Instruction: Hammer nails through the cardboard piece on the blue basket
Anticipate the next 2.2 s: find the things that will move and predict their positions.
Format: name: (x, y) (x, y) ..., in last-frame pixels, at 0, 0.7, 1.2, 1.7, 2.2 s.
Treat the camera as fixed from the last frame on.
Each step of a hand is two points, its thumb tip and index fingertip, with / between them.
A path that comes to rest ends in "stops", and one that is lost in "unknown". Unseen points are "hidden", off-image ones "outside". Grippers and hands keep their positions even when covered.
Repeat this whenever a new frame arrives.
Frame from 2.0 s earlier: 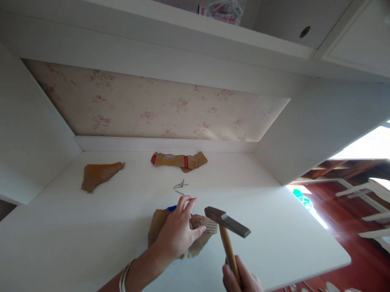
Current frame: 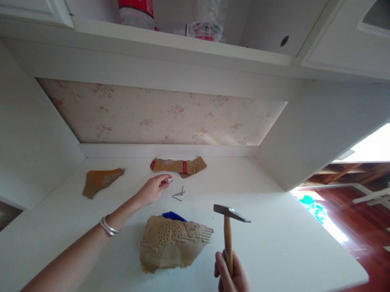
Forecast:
hammer with wooden handle: hidden (239, 220) (231, 224) stops
perforated brown cardboard piece: (173, 242) (188, 244) (188, 246) (188, 246) (189, 241)
left hand: (170, 183)/(173, 181) (190, 218)/(187, 221) (195, 221)/(196, 227) stops

